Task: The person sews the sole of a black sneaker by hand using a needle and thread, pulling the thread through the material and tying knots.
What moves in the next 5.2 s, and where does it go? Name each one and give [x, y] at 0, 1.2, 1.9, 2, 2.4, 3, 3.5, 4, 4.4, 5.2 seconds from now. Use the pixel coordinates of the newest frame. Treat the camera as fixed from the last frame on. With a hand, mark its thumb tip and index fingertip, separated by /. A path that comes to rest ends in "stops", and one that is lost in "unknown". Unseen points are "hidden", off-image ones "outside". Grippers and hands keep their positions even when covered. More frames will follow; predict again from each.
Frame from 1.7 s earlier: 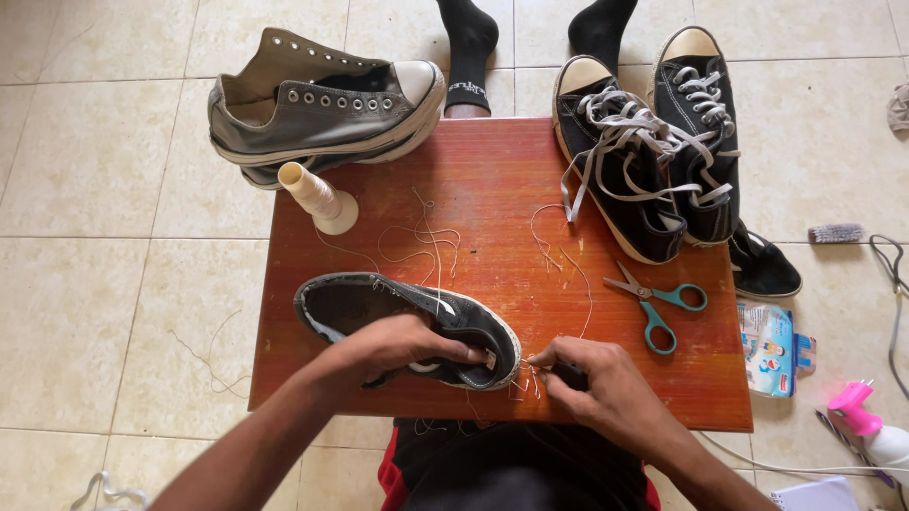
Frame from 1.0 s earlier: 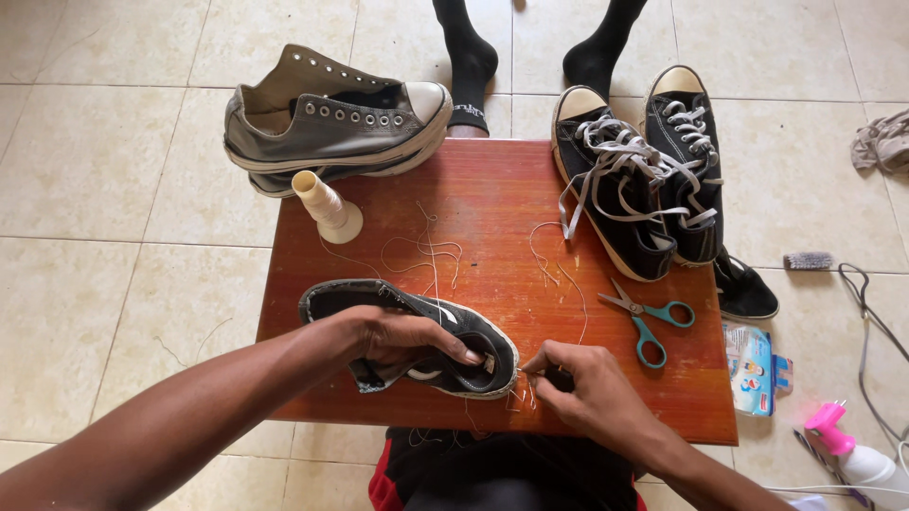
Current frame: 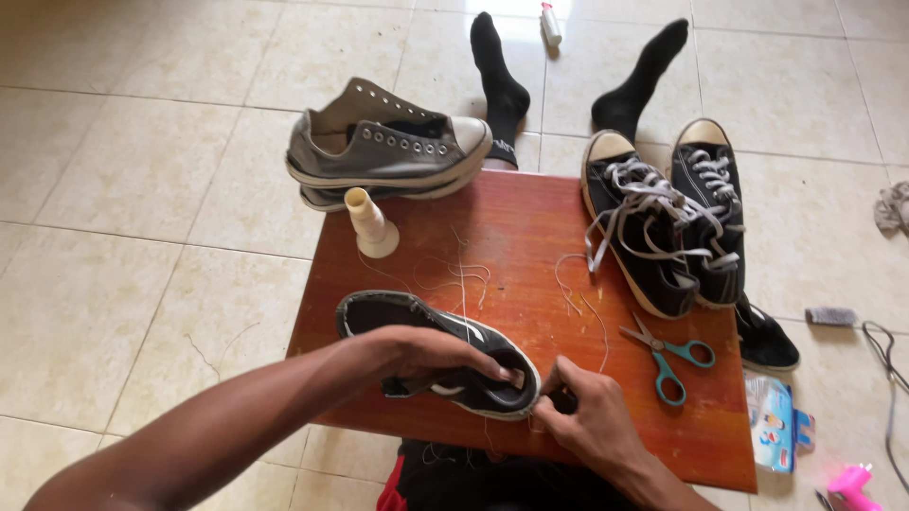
black sneaker with white side stripe: [440, 351] [465, 361] [450, 351] [449, 351] [448, 352] [447, 352] [443, 348] [446, 353] [455, 348] [460, 343]
dark-handled sewing awl: [560, 400] [571, 412] [567, 410] [567, 406] [557, 402] [551, 400] [549, 395] [562, 408] [563, 413] [588, 411]
white sewing thread: [602, 326] [622, 340] [605, 330] [604, 329] [603, 327] [603, 329] [605, 329] [609, 335] [610, 340] [607, 344]
left hand: [511, 376]/[516, 391] [439, 422]/[432, 419] [455, 371]/[442, 371] [460, 372]/[440, 371] [463, 372]/[446, 377] [464, 372]/[450, 376] [467, 373]/[457, 379] [458, 375]/[448, 373] [453, 372]/[446, 359] [472, 371]/[456, 364]
right hand: [541, 404]/[551, 402] [549, 412]/[556, 416] [544, 408]/[563, 401] [545, 405]/[565, 395] [540, 402]/[555, 394] [536, 403]/[549, 394] [535, 394]/[551, 392] [545, 411]/[549, 401] [551, 424]/[556, 412] [555, 408]/[604, 412]

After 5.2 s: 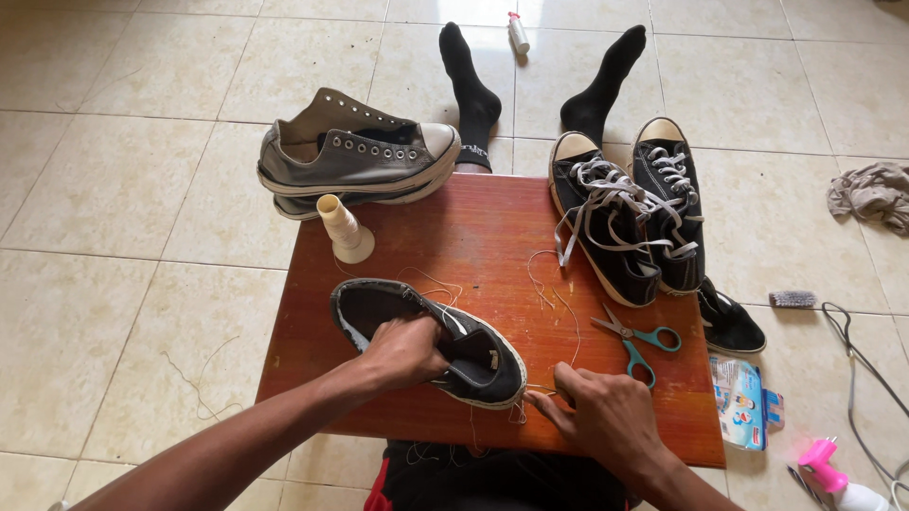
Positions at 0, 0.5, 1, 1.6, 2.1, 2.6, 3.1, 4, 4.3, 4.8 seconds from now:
black sneaker with white side stripe: [433, 341] [431, 342] [440, 341] [418, 341] [425, 343] [430, 348] [422, 355] [425, 345] stops
dark-handled sewing awl: [560, 399] [570, 405] [573, 397] [558, 410] [579, 422] [580, 416] [618, 418] [622, 402] [621, 403] [585, 411]
white sewing thread: [575, 334] [575, 330] [573, 330] [571, 329] [573, 336] [576, 339] [573, 352] [561, 386] [560, 387] [565, 376]
left hand: [446, 367]/[431, 361] [438, 351]/[428, 351] [440, 320]/[406, 309] [431, 299]/[420, 305] [443, 318]/[434, 314] [447, 318]/[433, 319] [448, 312]/[435, 316] [441, 315]/[426, 325] [415, 312]/[398, 331] [390, 300]/[375, 318]
right hand: [529, 398]/[575, 399] [530, 425]/[574, 401] [540, 392]/[542, 388] [532, 370]/[533, 384] [551, 392]/[559, 402] [564, 383]/[548, 395] [594, 422]/[598, 423] [582, 394]/[595, 390] [587, 397]/[590, 407] [537, 423]/[544, 372]

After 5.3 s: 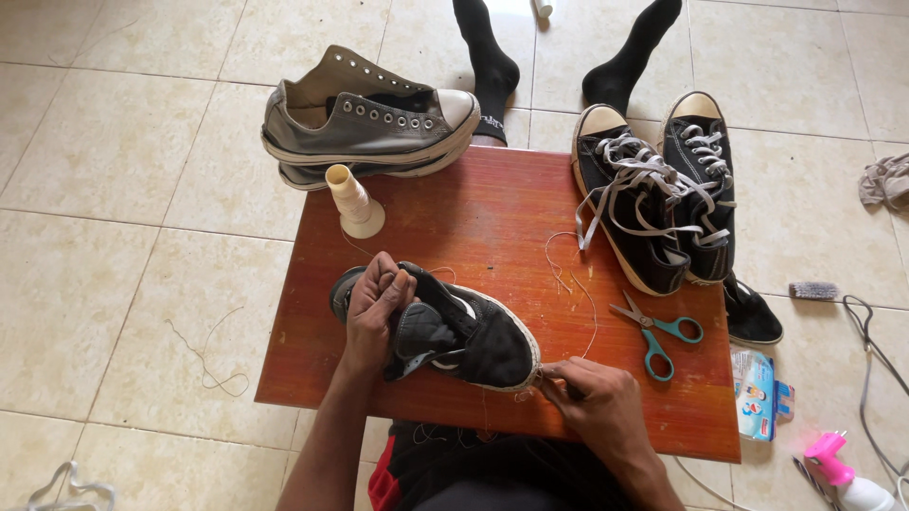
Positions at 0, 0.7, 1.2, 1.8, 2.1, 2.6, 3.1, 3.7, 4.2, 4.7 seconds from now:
black sneaker with white side stripe: [445, 329] [417, 330] [417, 330] [417, 330] [417, 330] [417, 330] [435, 321] [443, 324] stops
dark-handled sewing awl: [571, 389] [667, 353] [665, 330] [672, 326] [636, 274] [592, 375] stops
white sewing thread: [587, 346] [565, 338] [580, 311] [577, 274] [542, 235] [570, 262] [557, 253] stops
left hand: [407, 275]/[390, 291] [461, 248]/[426, 229] [594, 319]/[598, 318] [550, 254]/[555, 242] [564, 285]/[514, 171] [386, 247]/[374, 225] [432, 304]/[406, 315] [380, 211]/[389, 228] [383, 227]/[364, 228] [434, 302]/[448, 298]
right hand: [533, 381]/[538, 376] [624, 336]/[634, 348] [611, 312]/[613, 326] [629, 289]/[628, 305] [593, 243]/[592, 263] [534, 379]/[543, 353] [557, 365]/[547, 366] [569, 360]/[566, 367] [564, 364]/[560, 370] [564, 366]/[562, 371]

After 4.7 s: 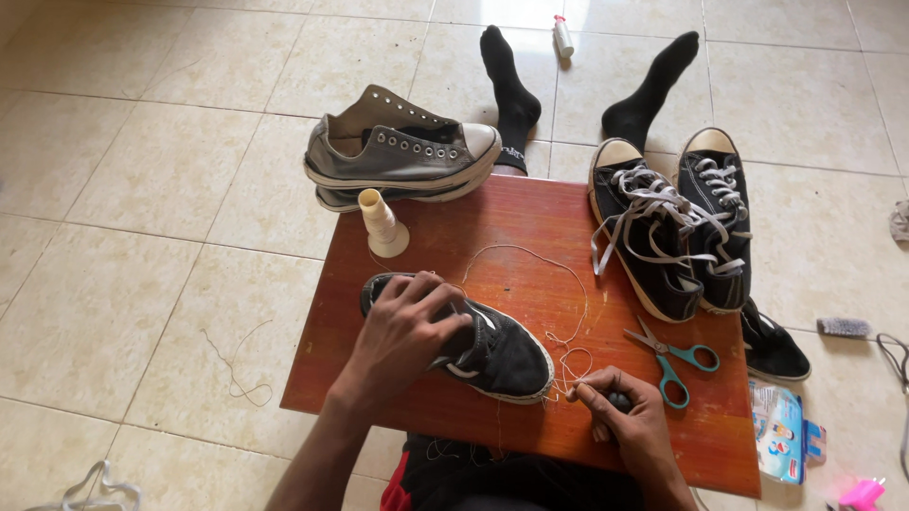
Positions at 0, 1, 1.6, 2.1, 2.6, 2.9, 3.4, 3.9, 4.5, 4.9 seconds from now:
left hand: [456, 319]/[469, 316] [452, 319]/[443, 323] [370, 244]/[371, 246] [450, 332]/[436, 334] [450, 341]/[435, 348] [452, 345]/[439, 349] [464, 326]/[460, 327] [425, 303]/[427, 312] [447, 351]/[438, 352] [439, 338]/[416, 341]

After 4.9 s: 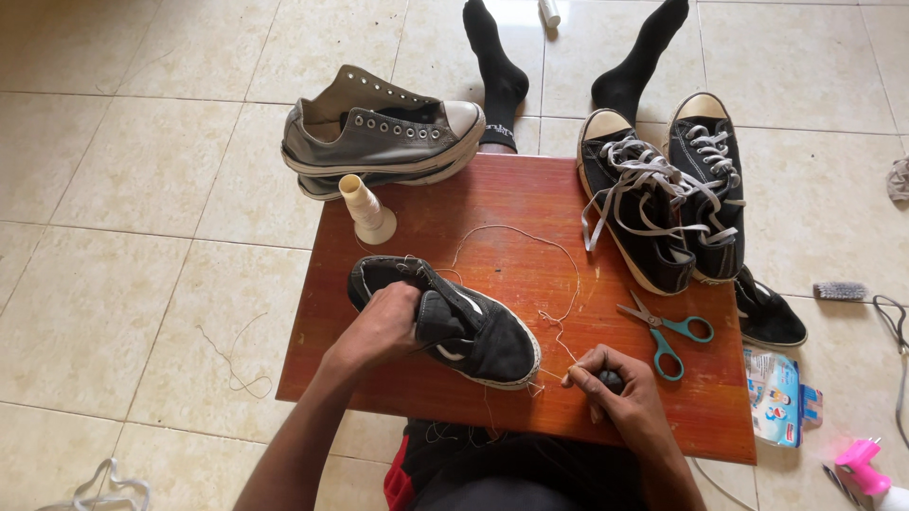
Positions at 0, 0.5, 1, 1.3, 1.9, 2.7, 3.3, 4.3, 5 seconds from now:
dark-handled sewing awl: [608, 382] [609, 383] [660, 378] [636, 385] [614, 377] [587, 388] [586, 387] [585, 378] [578, 364]
left hand: [435, 325]/[411, 329] [433, 327]/[412, 323] [503, 341]/[448, 339] [503, 339]/[442, 324] [498, 329]/[452, 344] [507, 339]/[483, 338] [506, 339]/[482, 340] [509, 340]/[463, 352] [509, 348]/[519, 355]
right hand: [574, 371]/[576, 381] [575, 370]/[578, 380] [632, 355]/[634, 342] [628, 364]/[607, 341] [619, 384]/[598, 336] [561, 384]/[555, 367] [559, 382]/[553, 367] [561, 376]/[556, 377] [560, 366]/[555, 370]

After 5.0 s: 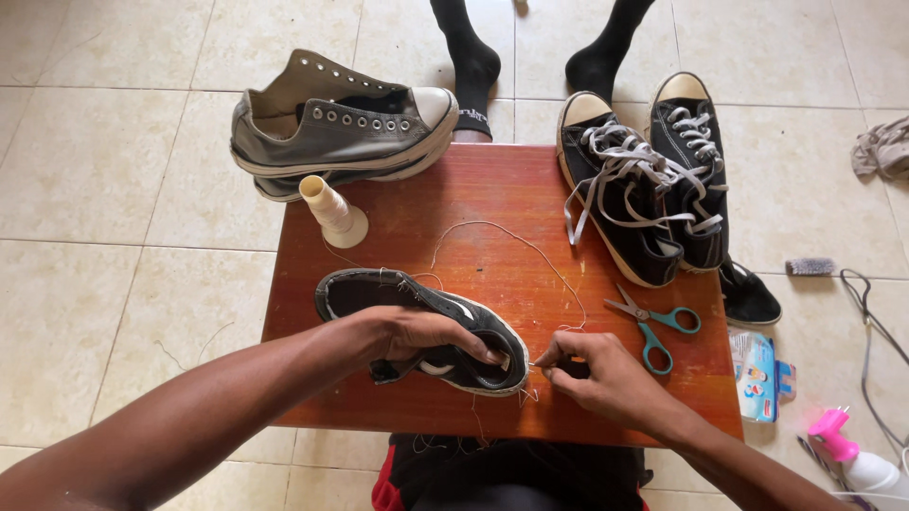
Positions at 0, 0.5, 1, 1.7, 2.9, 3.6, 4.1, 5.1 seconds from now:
black sneaker with white side stripe: [426, 329] [425, 333] [425, 336] [419, 334] [417, 332] [418, 339] [430, 357] [429, 368]
dark-handled sewing awl: [568, 368] [558, 378] [550, 395] [547, 389] [535, 385] [543, 374] [563, 394] [558, 412]
left hand: [497, 360]/[507, 364] [500, 360]/[505, 360] [494, 374]/[487, 377] [489, 364]/[488, 370] [486, 361]/[485, 365] [488, 366]/[493, 372] [426, 373]/[427, 376] [424, 379]/[423, 383]
right hand: [549, 371]/[544, 375] [547, 376]/[562, 382] [528, 397]/[521, 399] [520, 385]/[516, 387] [508, 385]/[513, 385] [521, 379]/[528, 381] [540, 397]/[544, 399] [537, 409]/[543, 406]

